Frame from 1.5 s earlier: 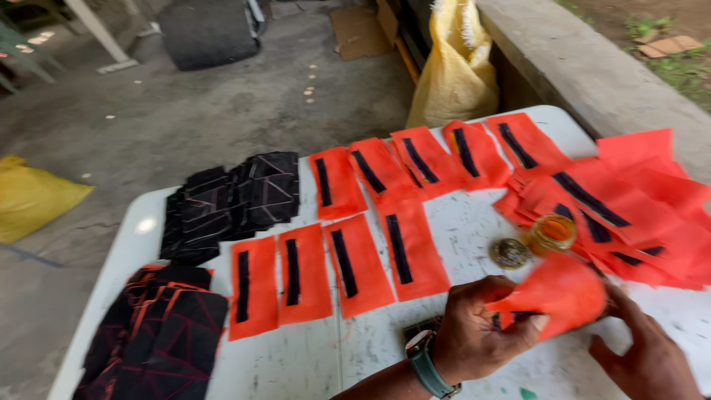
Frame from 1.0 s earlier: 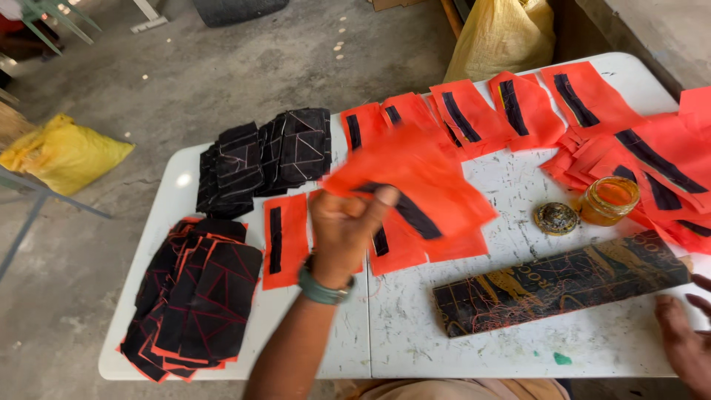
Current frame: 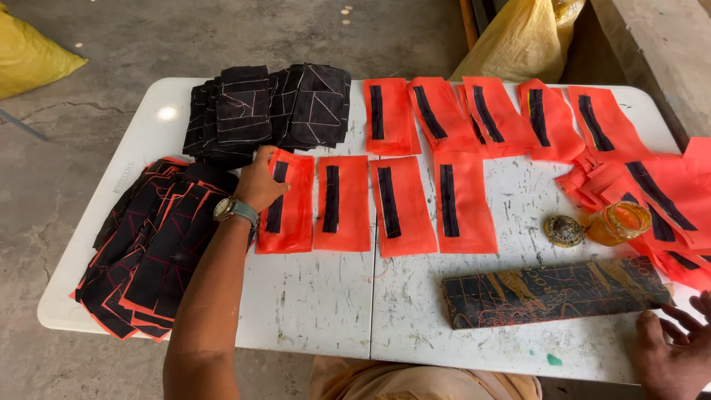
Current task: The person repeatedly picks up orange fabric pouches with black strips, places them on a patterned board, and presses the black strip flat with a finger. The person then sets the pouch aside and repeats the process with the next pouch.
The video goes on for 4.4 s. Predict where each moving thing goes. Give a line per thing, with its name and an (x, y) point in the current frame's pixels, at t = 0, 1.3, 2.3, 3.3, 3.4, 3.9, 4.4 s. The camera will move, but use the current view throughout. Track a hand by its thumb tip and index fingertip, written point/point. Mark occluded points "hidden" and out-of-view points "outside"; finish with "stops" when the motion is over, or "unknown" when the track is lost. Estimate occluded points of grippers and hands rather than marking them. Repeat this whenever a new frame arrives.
orange fabric pouch with black strip: (286, 202) (308, 216) stops
orange fabric pouch with black strip: (672, 194) (694, 197) outside (558, 288) (558, 293) (561, 284) (548, 299)
left hand: (286, 188)/(272, 150) (420, 230)/(412, 199) (652, 340)/(647, 314) (512, 304)/(513, 276) (510, 308)/(513, 273) (509, 293)/(513, 261) (494, 315)/(501, 274)
right hand: (646, 316)/(705, 303) (703, 226)/outside outside (622, 299)/(679, 264) (612, 299)/(672, 266) (623, 297)/(677, 265) (606, 312)/(656, 276)

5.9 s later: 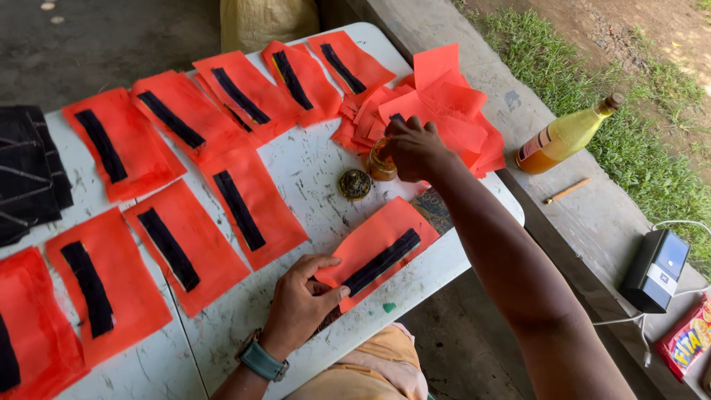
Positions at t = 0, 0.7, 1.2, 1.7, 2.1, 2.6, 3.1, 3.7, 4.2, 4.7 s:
orange fabric pouch with black strip: (375, 251) (377, 251) (379, 254) (378, 256) (375, 257) (372, 259) (369, 258) (388, 259) (378, 259) (374, 257)
left hand: (345, 290)/(338, 259) (343, 293)/(337, 259) (342, 294)/(335, 259) (334, 289)/(335, 260) (325, 287)/(332, 262) (328, 286)/(328, 261) (328, 289)/(326, 261) (345, 290)/(340, 264) (335, 293)/(331, 268) (333, 288)/(329, 264)
right hand: (413, 168)/(385, 164) (468, 304)/(444, 234) (448, 301)/(429, 237) (404, 340)/(381, 274) (383, 348)/(350, 301) (417, 314)/(391, 274) (447, 271)/(430, 231) (409, 174)/(395, 166) (470, 261)/(438, 241) (449, 289)/(437, 239)

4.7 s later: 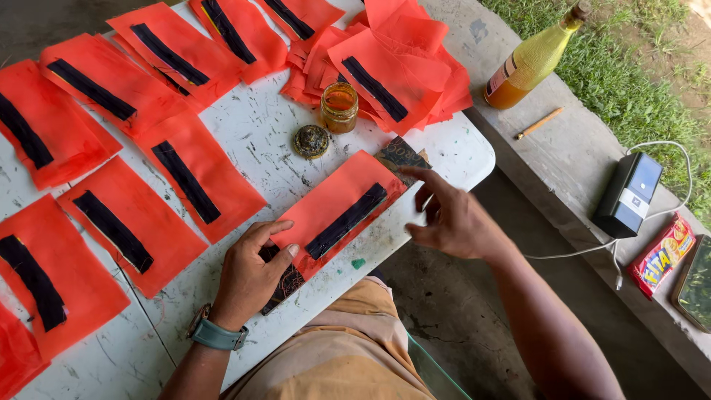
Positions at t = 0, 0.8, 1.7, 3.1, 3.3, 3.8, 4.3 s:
orange fabric pouch with black strip: (338, 212) (337, 215) (341, 221) (338, 220) (338, 220) (337, 217) (337, 229)
left hand: (295, 248)/(291, 224) (294, 250)/(288, 228) (289, 252)/(290, 231) (289, 249)/(286, 229) (290, 247)/(287, 228) (292, 248)/(286, 226) (317, 236)/(298, 203)
right hand: (416, 238)/(401, 189) (414, 249)/(391, 205) (355, 303)/(314, 258) (347, 329)/(315, 272) (356, 317)/(318, 255) (391, 274)/(364, 223) (411, 249)/(397, 203)

